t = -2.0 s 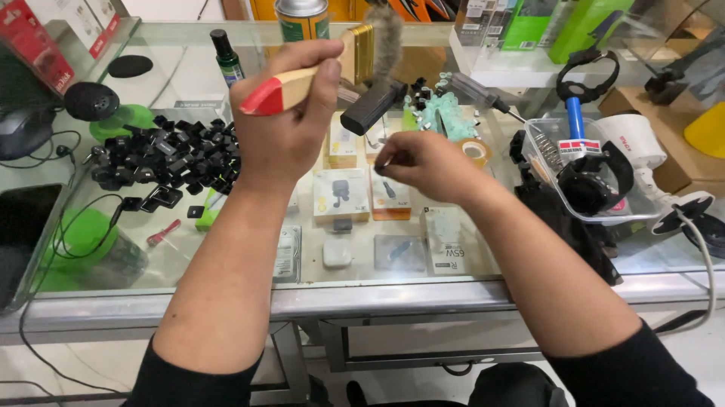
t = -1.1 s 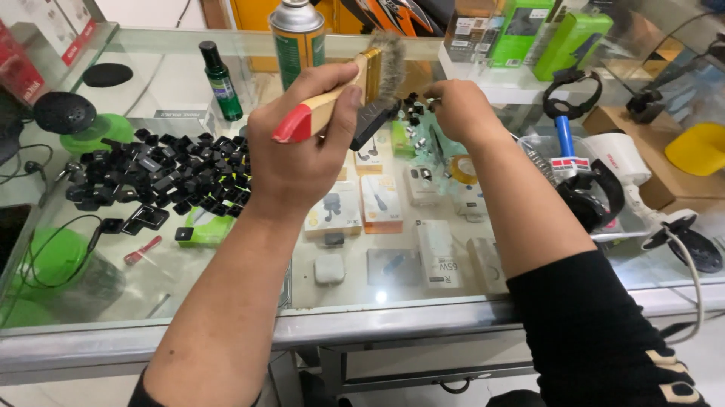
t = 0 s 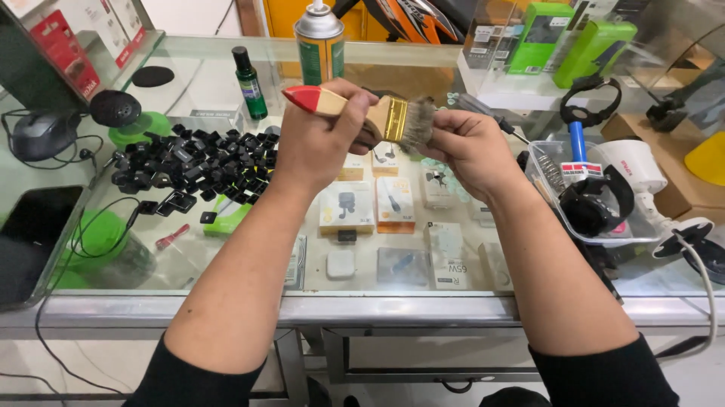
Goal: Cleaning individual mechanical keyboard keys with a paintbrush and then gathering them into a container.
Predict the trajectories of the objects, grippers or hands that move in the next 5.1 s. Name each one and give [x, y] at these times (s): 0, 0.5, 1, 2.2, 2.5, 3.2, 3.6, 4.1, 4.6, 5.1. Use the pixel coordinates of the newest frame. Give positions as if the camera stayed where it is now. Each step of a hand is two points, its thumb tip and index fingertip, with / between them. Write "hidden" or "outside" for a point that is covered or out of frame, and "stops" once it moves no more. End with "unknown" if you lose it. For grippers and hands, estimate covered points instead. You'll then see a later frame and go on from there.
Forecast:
paintbrush with red-tipped wooden handle: [365, 114] [368, 114] [369, 111] [374, 119] [370, 119] [372, 107] [376, 123] [344, 98] [332, 91] [334, 85]
black keycap: [431, 131] [438, 129] [433, 128] [435, 112] [432, 122] [437, 117] [430, 118] [372, 168] hidden hidden
left hand: [364, 93]/[374, 103] [368, 95]/[379, 96] [367, 101]/[380, 99] [375, 109]/[384, 102] [373, 108]/[384, 102] [375, 103]/[385, 91] [378, 111]/[387, 110] [349, 89]/[355, 81] [333, 81]/[340, 75] [340, 84]/[343, 75]
right hand: [418, 128]/[415, 120] [428, 130]/[431, 121] [437, 130]/[437, 121] [430, 131]/[439, 99] [439, 127]/[436, 111] [442, 120]/[440, 106] [430, 135]/[448, 84] [371, 177]/[369, 168] [456, 102]/[450, 95] [424, 104]/[424, 113]

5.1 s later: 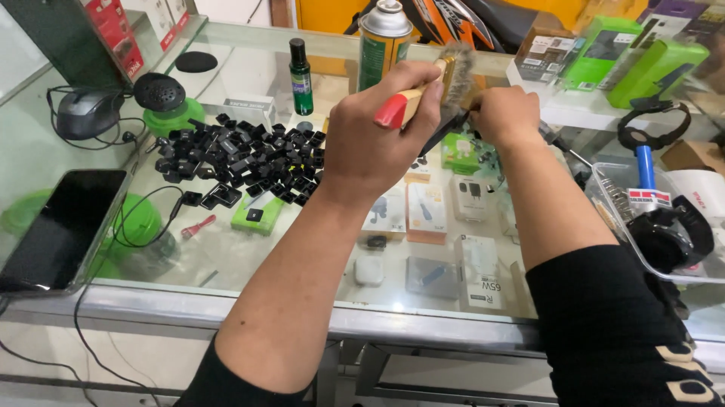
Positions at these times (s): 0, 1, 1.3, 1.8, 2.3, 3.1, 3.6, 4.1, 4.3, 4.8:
paintbrush with red-tipped wooden handle: [428, 88] [449, 118] [440, 109] [436, 114] [432, 118] [470, 143] [450, 126] [422, 106] [418, 108] [424, 112]
black keycap: hidden [478, 138] [475, 129] [476, 138] [485, 135] [482, 134] [483, 134] [400, 158] hidden hidden
left hand: [436, 88]/[438, 79] [459, 117]/[463, 111] [449, 105]/[451, 100] [447, 106]/[449, 107] [441, 108]/[446, 111] [465, 154]/[490, 148] [459, 123]/[471, 116] [436, 98]/[438, 90] [432, 98]/[432, 91] [435, 103]/[438, 94]
right hand: [477, 113]/[475, 123] [481, 138]/[469, 125] [480, 138]/[475, 129] [481, 144]/[470, 135] [477, 142]/[474, 135] [483, 149]/[483, 132] [485, 149]/[483, 128] [407, 162]/[395, 163] [463, 161]/[445, 158] [598, 228]/[595, 244]

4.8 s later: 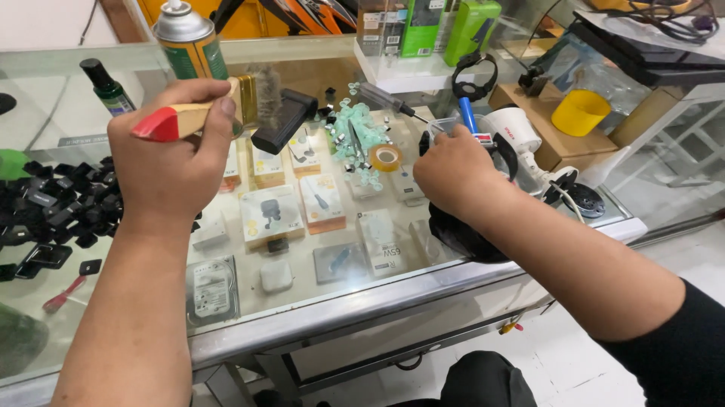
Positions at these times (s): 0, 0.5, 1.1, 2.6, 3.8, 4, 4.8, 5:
paintbrush with red-tipped wooden handle: [217, 110] [249, 105] [272, 119] [290, 129] [286, 125] [280, 119] [268, 116] [292, 130]
black keycap: hidden [361, 134] [325, 122] [326, 115] [332, 117] [332, 114] [329, 120] [344, 124]
left hand: [222, 99]/[227, 89] [260, 110]/[260, 82] [281, 121]/[290, 97] [292, 136]/[304, 124] [298, 127]/[312, 111] [288, 127]/[297, 106] [271, 115]/[284, 102] [295, 128]/[310, 110]
right hand: [443, 174]/[446, 188] [371, 138]/[355, 131] [332, 126]/[328, 115] [334, 120]/[331, 104] [334, 118]/[325, 105] [335, 117]/[326, 104] [327, 133]/[329, 118] [327, 130]/[325, 115]

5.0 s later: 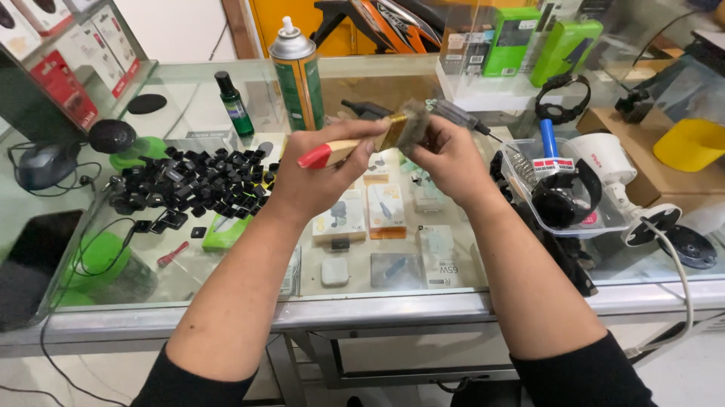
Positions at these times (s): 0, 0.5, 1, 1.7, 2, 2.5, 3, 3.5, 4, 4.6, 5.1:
paintbrush with red-tipped wooden handle: [368, 141] [364, 140] [224, 84] [255, 96] [255, 97] [307, 120] [318, 122] [314, 119] [308, 116] [312, 118] [326, 135]
black keycap: [416, 140] [407, 137] [302, 181] hidden hidden hidden hidden hidden hidden hidden hidden
black keycap: hidden hidden hidden hidden hidden [391, 124] [384, 133] [377, 137] stops
left hand: [371, 140]/[386, 125] [362, 146]/[375, 139] [221, 82]/[228, 67] [251, 89]/[259, 76] [251, 88]/[261, 78] [308, 113]/[319, 101] [313, 111]/[327, 110] [312, 108]/[324, 104] [300, 102]/[315, 101] [305, 105]/[321, 104] [329, 126]/[341, 122]
right hand: [399, 144]/[399, 130] [404, 149]/[404, 137] [313, 187]/[288, 180] [422, 133]/[415, 135] [400, 130]/[405, 122] [403, 117]/[391, 114] [386, 134]/[370, 135] [386, 131]/[371, 135] [373, 148]/[370, 120] [373, 151]/[366, 134] [379, 151]/[380, 130]

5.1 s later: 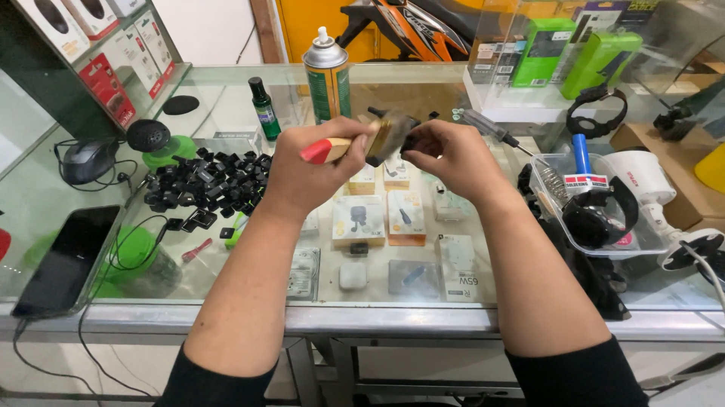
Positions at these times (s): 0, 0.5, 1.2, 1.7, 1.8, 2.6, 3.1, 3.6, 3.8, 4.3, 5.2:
paintbrush with red-tipped wooden handle: [360, 142] [364, 137] [333, 118] [324, 117] [325, 116] [320, 115] [323, 117] [361, 122] [357, 126] [354, 126] [365, 124]
black keycap: [408, 145] [412, 138] [405, 137] [341, 204] [318, 210] stops
black keycap: hidden hidden hidden hidden hidden hidden [440, 141] [420, 124] [413, 127] [406, 126] [418, 116]
left hand: [364, 134]/[375, 131] [367, 134]/[373, 131] [333, 107]/[346, 109] [324, 107]/[336, 102] [325, 105]/[335, 103] [322, 106]/[332, 101] [324, 109]/[335, 104] [366, 121]/[372, 103] [362, 121]/[370, 112] [354, 123]/[363, 113] [374, 132]/[384, 111]
right hand: [408, 159]/[410, 138] [412, 155]/[415, 136] [407, 147]/[402, 131] [352, 208]/[330, 187] [339, 191]/[325, 169] [427, 139]/[421, 139] [441, 149]/[438, 144] [426, 119]/[423, 111] [410, 123]/[403, 107] [406, 131]/[402, 120] [422, 116]/[411, 104]

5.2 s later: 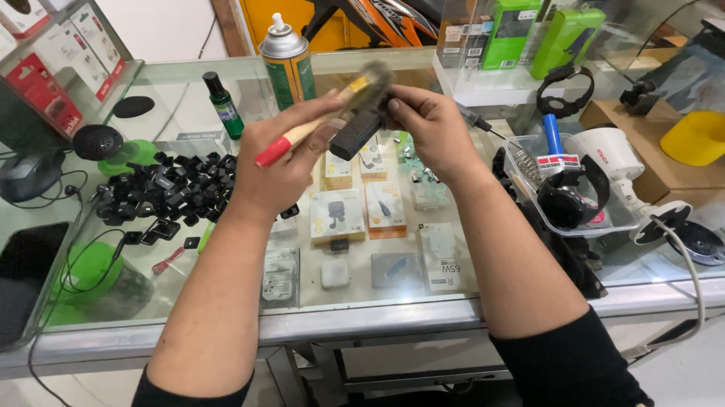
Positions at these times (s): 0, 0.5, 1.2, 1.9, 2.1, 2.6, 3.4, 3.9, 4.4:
paintbrush with red-tipped wooden handle: [327, 114] [334, 120] [322, 124] [338, 137] [330, 136] [298, 107] [281, 111] [284, 113] [289, 111]
black keycap: [386, 103] [388, 104] [380, 109] [389, 110] [382, 115] [374, 119] [306, 194] hidden hidden
left hand: [338, 122]/[347, 99] [337, 137]/[353, 117] [321, 132]/[342, 124] [332, 158]/[361, 143] [326, 157]/[360, 145] [301, 110]/[310, 100] [285, 109]/[294, 96] [289, 111]/[296, 96] [294, 111]/[300, 94]
right hand: [390, 103]/[378, 91] [391, 104]/[378, 89] [387, 112]/[371, 98] [395, 106]/[384, 98] [385, 116]/[380, 104] [379, 124]/[367, 112] [315, 191]/[302, 175] [499, 189]/[506, 185] [479, 163]/[478, 156]

